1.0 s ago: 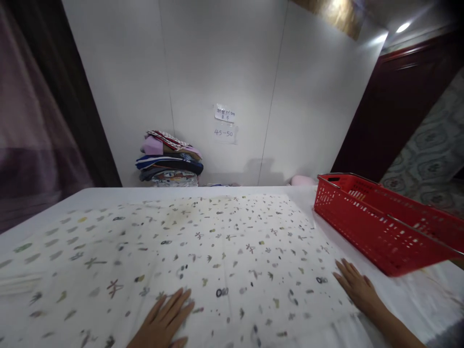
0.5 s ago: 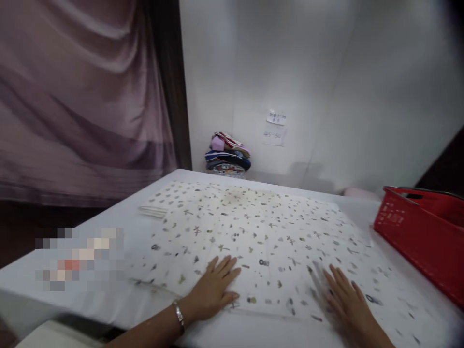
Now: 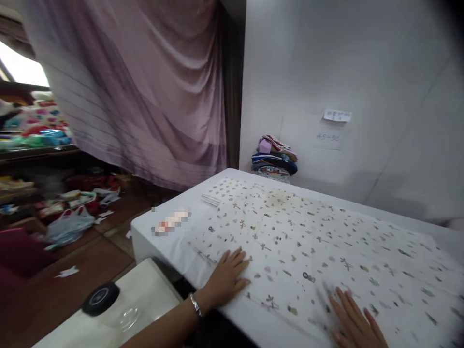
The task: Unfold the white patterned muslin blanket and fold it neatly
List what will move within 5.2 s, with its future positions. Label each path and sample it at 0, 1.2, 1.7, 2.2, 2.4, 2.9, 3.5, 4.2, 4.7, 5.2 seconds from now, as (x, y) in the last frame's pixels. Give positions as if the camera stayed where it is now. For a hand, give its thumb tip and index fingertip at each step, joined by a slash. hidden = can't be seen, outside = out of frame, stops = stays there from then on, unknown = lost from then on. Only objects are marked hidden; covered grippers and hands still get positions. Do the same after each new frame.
white patterned muslin blanket: (312, 246) (302, 241) (308, 243) (300, 240) (299, 242) (307, 242) (328, 256) (359, 267) (351, 264) (365, 267)
left hand: (247, 284)/(251, 264) (194, 244)/(192, 243) (192, 240)/(191, 239) (191, 233)/(191, 245) (191, 236)/(190, 245) (188, 241)/(189, 237) (226, 216)/(228, 215) (343, 318)/(344, 286) (307, 270)/(309, 261) (314, 288)/(315, 275)
right hand: (334, 331)/(328, 298) (297, 321)/(291, 292) (294, 318)/(289, 288) (299, 325)/(292, 293) (301, 323)/(294, 292) (296, 319)/(291, 290) (301, 305)/(296, 280) (340, 295)/(327, 289) (338, 301)/(336, 303) outside

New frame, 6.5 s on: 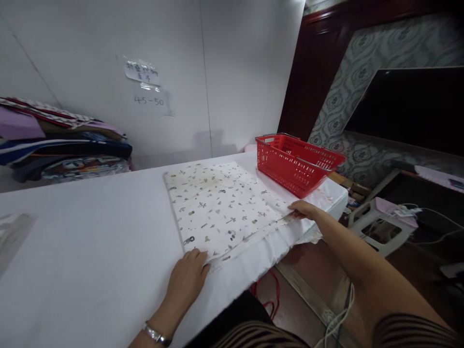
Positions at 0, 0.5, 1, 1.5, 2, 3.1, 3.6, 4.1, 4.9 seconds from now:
white patterned muslin blanket: (220, 201) (223, 201) (219, 202) (218, 204) (217, 206) (195, 239) (180, 192) (119, 101) (147, 237)
left hand: (205, 264)/(207, 258) (202, 260)/(210, 256) (197, 274)/(208, 267) (195, 279)/(203, 268) (198, 282)/(204, 274) unknown
right hand: (286, 207)/(290, 209) (290, 203)/(291, 205) (291, 210)/(293, 212) (287, 205)/(289, 209) (289, 215)/(293, 216) (295, 203)/(293, 200) (235, 134)/(236, 135) (227, 86)/(225, 82) (230, 244)/(233, 247)

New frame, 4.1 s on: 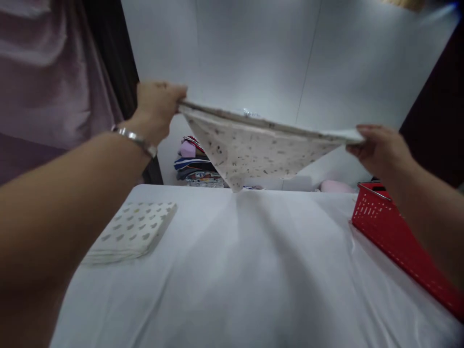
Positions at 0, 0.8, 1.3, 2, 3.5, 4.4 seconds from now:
white patterned muslin blanket: (257, 148) (235, 263) (233, 263) (234, 248) (242, 246) (238, 247)
left hand: (182, 85)/(181, 104) outside/(141, 346) (150, 325)/(154, 324) (226, 241)/(223, 233) stops
right hand: (361, 131)/(356, 127) (316, 331)/(318, 337) unknown

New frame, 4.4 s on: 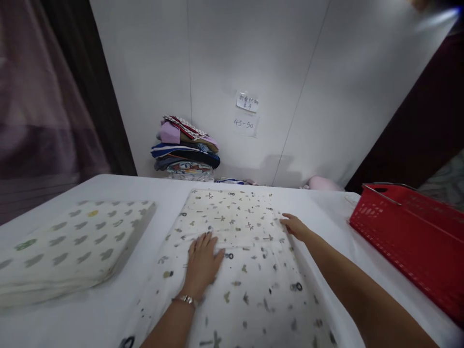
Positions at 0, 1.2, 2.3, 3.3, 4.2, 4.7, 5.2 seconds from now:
white patterned muslin blanket: (233, 253) (238, 286) (227, 306) (229, 303) (226, 308) (227, 312) (230, 322)
left hand: (221, 249)/(217, 238) outside/(122, 340) outside outside outside outside outside
right hand: (280, 219)/(281, 214) outside/(331, 322) outside/(315, 340) outside outside outside outside

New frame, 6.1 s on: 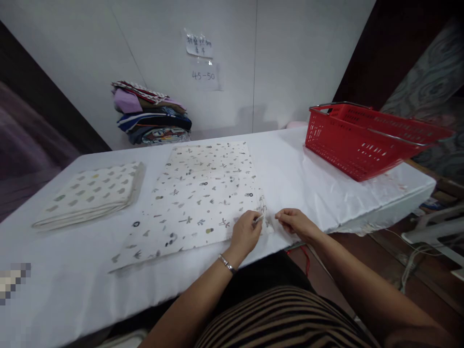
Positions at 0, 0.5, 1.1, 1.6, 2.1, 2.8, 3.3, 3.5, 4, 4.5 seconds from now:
white patterned muslin blanket: (204, 194) (204, 195) (204, 195) (204, 195) (204, 195) (203, 197) (204, 194) (206, 193) (213, 192) (211, 191)
left hand: (260, 222)/(262, 220) (260, 223)/(263, 221) (264, 230)/(268, 228) (262, 226)/(264, 222) (261, 228)/(265, 224) (263, 230)/(268, 227) (265, 232)/(269, 231) (265, 236)/(272, 231) (251, 239)/(255, 234) (178, 245)/(188, 232)
right hand: (275, 217)/(280, 222) (270, 229)/(272, 231) (272, 226)/(274, 228) (273, 227)/(276, 231) (270, 228)/(272, 229) (271, 228)/(272, 225) (270, 226)/(268, 211) (270, 224)/(267, 213) (270, 228)/(268, 211) (270, 228)/(267, 230)

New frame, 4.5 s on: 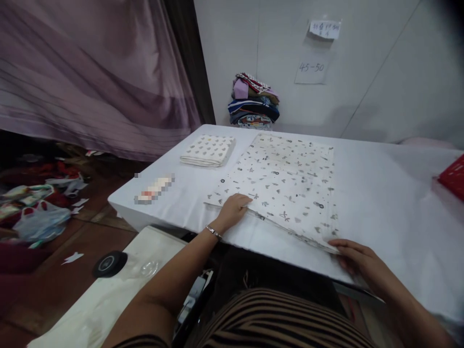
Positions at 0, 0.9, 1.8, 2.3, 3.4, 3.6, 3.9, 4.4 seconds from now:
left hand: (244, 207)/(253, 202) (263, 215)/(264, 215) (269, 224)/(271, 226) (270, 223)/(276, 222) (278, 222)/(280, 224) (279, 222)/(280, 223) (291, 233)/(290, 229) (285, 209)/(287, 199)
right hand: (336, 245)/(328, 244) (340, 242)/(331, 240) (337, 244)/(329, 242) (338, 241)/(329, 239) (334, 234)/(333, 240) (334, 234)/(332, 240) (337, 235)/(333, 240) (330, 242)/(330, 250)

